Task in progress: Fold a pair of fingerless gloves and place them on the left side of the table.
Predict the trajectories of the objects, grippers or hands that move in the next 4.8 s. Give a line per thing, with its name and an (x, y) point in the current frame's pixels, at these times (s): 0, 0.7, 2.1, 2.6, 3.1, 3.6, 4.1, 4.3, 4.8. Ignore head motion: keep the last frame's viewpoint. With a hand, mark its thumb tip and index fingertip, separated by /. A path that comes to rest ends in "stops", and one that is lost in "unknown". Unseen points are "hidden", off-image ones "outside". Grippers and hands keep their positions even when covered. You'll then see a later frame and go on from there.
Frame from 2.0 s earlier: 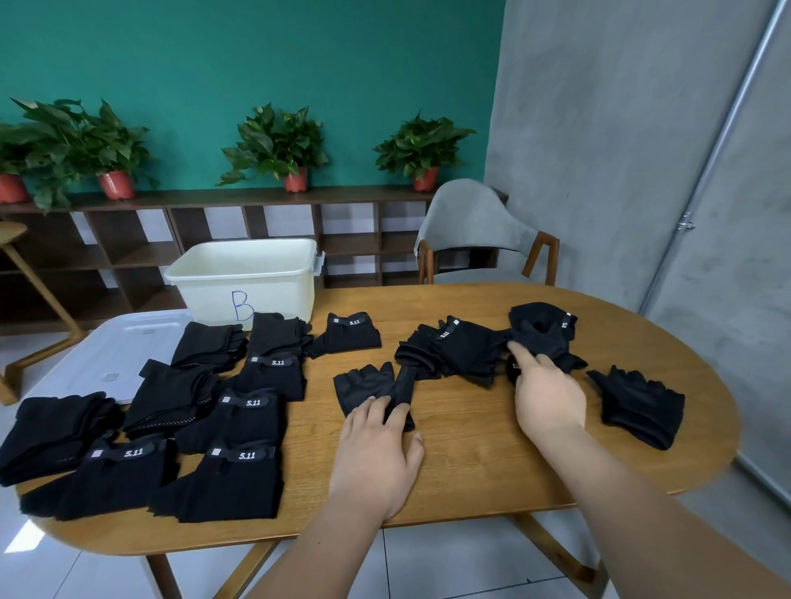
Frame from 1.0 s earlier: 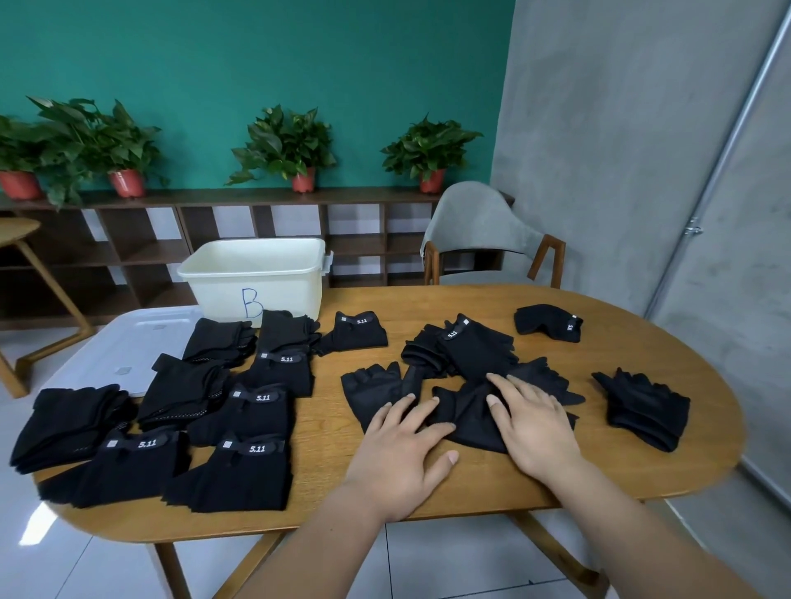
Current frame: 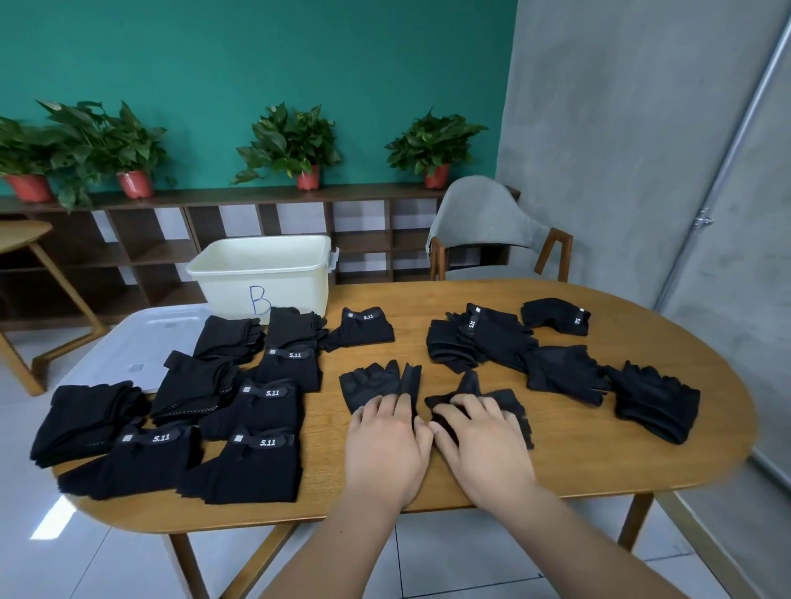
black fingerless glove: (379, 390) (374, 405) (366, 418) (367, 411) (399, 440) (415, 444) (496, 361) (484, 405) (462, 418)
black fingerless glove: (482, 411) (471, 414) (464, 505) stops
left hand: (418, 418)/(408, 402) (423, 438)/(411, 402) (414, 446)/(395, 400) (394, 441)/(388, 428) (395, 457)/(410, 426) (428, 456)/(390, 393) (434, 463)/(398, 394) (439, 472)/(413, 407) (450, 509)/(445, 442)
right hand: (438, 424)/(440, 414) (453, 433)/(447, 408) (449, 431)/(447, 406) (444, 437)/(445, 432) (421, 465)/(429, 452) (438, 455)/(436, 429) (516, 334)/(527, 302) (479, 386)/(475, 353) (480, 428)/(459, 409)

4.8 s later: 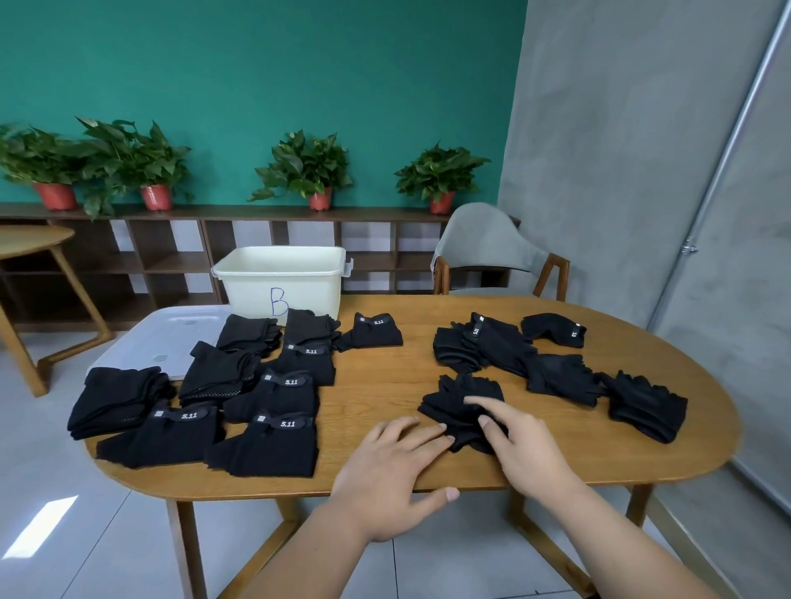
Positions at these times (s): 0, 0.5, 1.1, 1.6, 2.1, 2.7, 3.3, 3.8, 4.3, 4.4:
black fingerless glove: (467, 408) (468, 403) (456, 403) (456, 403) (456, 411) (434, 403) (420, 402) (428, 406) (426, 413) (425, 414)
black fingerless glove: (465, 422) (465, 422) (465, 422) (465, 422) (451, 414) (430, 406) (417, 406) (426, 411) (423, 418) (423, 419)
left hand: (456, 483)/(451, 428) (457, 488)/(450, 432) (457, 487)/(449, 431) (454, 478)/(447, 432) (448, 460)/(433, 408) (432, 433)/(407, 394) (408, 425)/(408, 398) (433, 448)/(421, 389) (403, 426)/(406, 404) (402, 424)/(403, 403)
right hand: (484, 416)/(465, 398) (477, 439)/(454, 415) (449, 422)/(439, 394) (434, 403)/(428, 379) (432, 418)/(428, 385) (446, 420)/(433, 408) (444, 435)/(431, 413) (463, 417)/(446, 397) (433, 432)/(446, 389) (429, 446)/(444, 394)

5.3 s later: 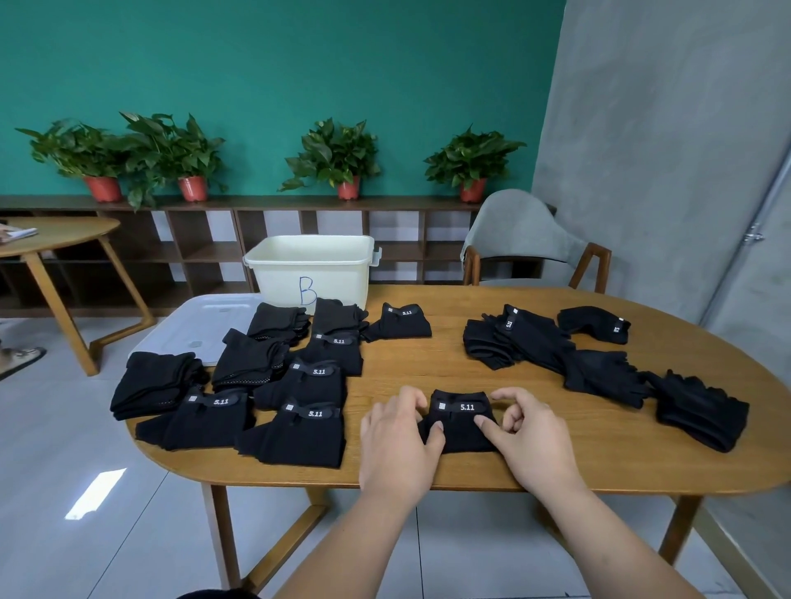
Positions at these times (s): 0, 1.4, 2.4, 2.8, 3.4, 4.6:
black fingerless glove: (460, 421) (450, 415) (407, 354) (406, 357) (402, 349) (406, 347)
black fingerless glove: (460, 421) (450, 415) (407, 354) (406, 357) (402, 349) (406, 347)
left hand: (436, 415)/(427, 405) (498, 446)/(462, 394) (443, 371)/(422, 340) (458, 372)/(428, 342) (449, 367)/(424, 332) (496, 427)/(487, 391)
right hand: (478, 417)/(492, 398) (512, 394)/(492, 392) (490, 406)/(489, 386) (489, 406)/(489, 387) (490, 406)/(488, 385) (556, 400)/(578, 388)

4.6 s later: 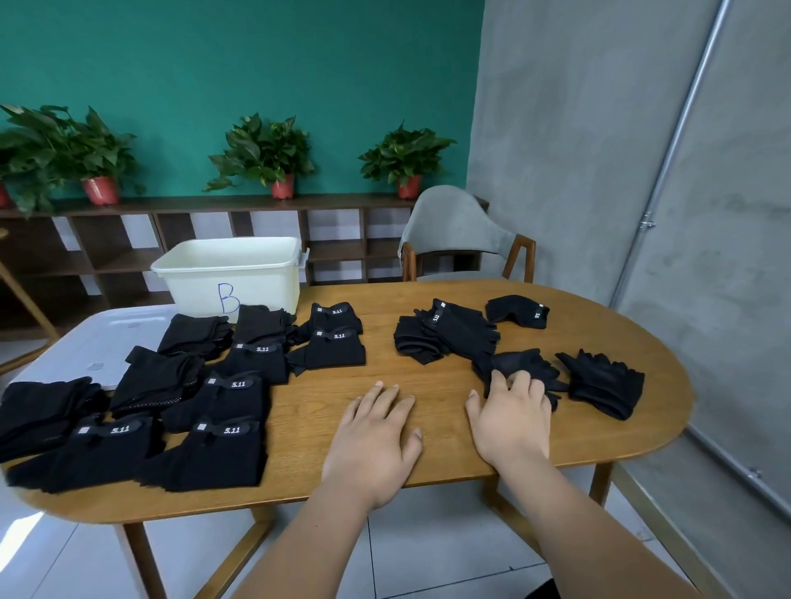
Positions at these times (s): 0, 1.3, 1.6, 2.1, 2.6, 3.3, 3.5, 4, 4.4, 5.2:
black fingerless glove: (519, 373) (465, 405) (435, 413) (406, 394) (402, 391) (379, 397) (361, 405) (331, 411) stops
black fingerless glove: (604, 382) (604, 382) (604, 382) (604, 382) (604, 382) (463, 398) (453, 398) (420, 403) stops
left hand: (419, 423)/(413, 387) (437, 446)/(439, 410) (440, 444)/(425, 430) (433, 434)/(423, 396) (431, 434)/(425, 392) (416, 419)/(410, 412) (401, 408)/(391, 422) (407, 429)/(394, 395) (370, 423)/(373, 398) (376, 413)/(372, 379)
right hand: (478, 390)/(499, 375) (468, 417)/(453, 405) (476, 405)/(475, 382) (436, 368)/(441, 356) (489, 360)/(498, 340) (471, 407)/(465, 386) (447, 423)/(445, 393) (423, 426)/(431, 391) (412, 429)/(403, 402) (404, 405)/(402, 378)

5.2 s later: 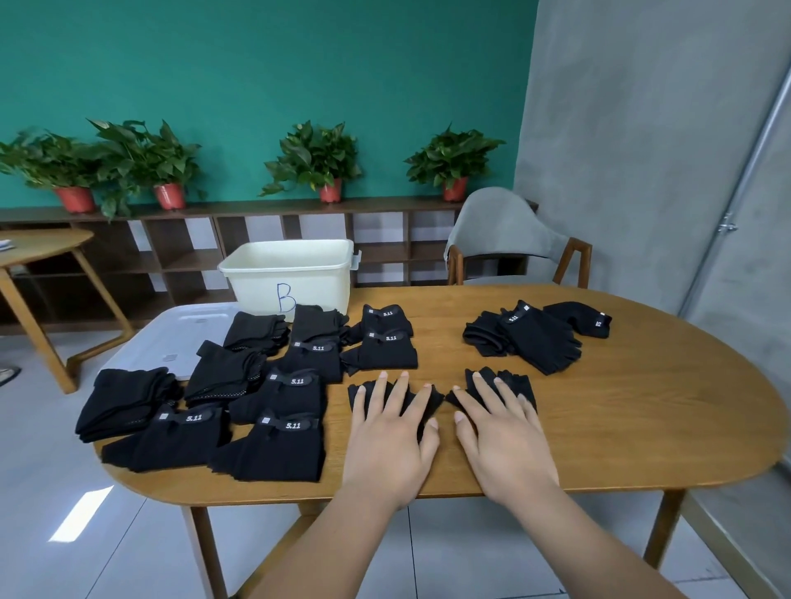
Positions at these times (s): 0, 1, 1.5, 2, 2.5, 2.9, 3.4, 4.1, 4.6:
black fingerless glove: (393, 403) (420, 432) (438, 428) (511, 357) (492, 395) (493, 396) (488, 398) (479, 398) (479, 398)
left hand: (433, 417)/(427, 383) (414, 431)/(422, 408) (437, 432)/(418, 384) (448, 433)/(419, 375) (458, 447)/(448, 405) (469, 473)/(473, 426) (471, 477)/(472, 430) (472, 478)/(470, 431) (463, 454)/(453, 418)
right hand: (461, 411)/(457, 383) (453, 430)/(451, 432) (453, 436)/(452, 403) (535, 332)/(536, 308) (505, 427)/(495, 409) (516, 394)/(515, 375) (508, 443)/(491, 421) (463, 400)/(462, 377) (456, 398)/(455, 368)

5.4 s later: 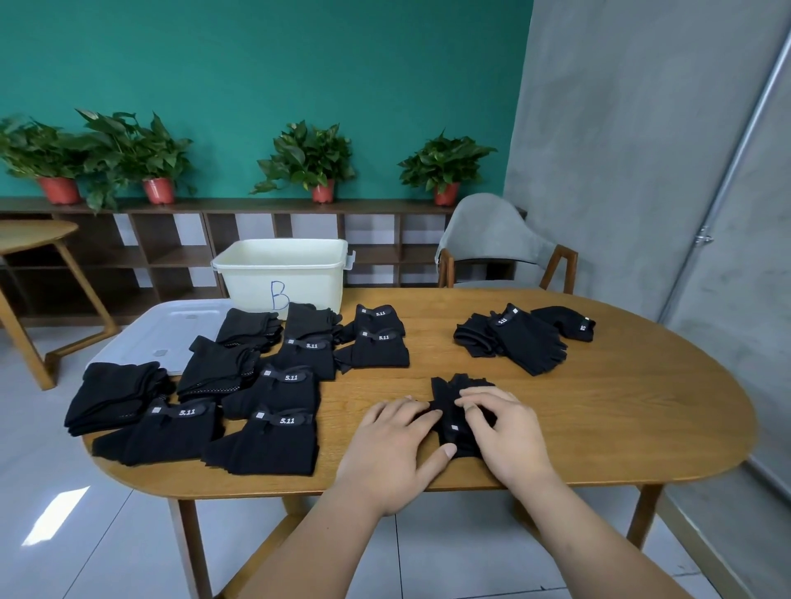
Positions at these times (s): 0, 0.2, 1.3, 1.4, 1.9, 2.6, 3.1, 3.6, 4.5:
black fingerless glove: (462, 410) (450, 401) (431, 391) (433, 393) (433, 406) (437, 408) (433, 417) (425, 419) (417, 419)
black fingerless glove: (461, 417) (450, 406) (428, 399) (429, 401) (420, 413) (422, 413) (420, 415) (417, 416) (449, 424)
left hand: (451, 440)/(440, 404) (445, 434)/(424, 396) (420, 420)/(418, 394) (431, 432)/(423, 392) (408, 417)/(416, 399) (413, 409)/(405, 400) (409, 407)/(396, 395) (397, 411)/(406, 403) (467, 445)/(434, 397)
right hand: (471, 405)/(457, 404) (455, 411)/(444, 404) (455, 417)/(442, 398) (459, 413)/(446, 397) (438, 425)/(447, 390) (455, 414)/(458, 399) (453, 410)/(462, 387) (443, 411)/(434, 377) (481, 386)/(468, 375)

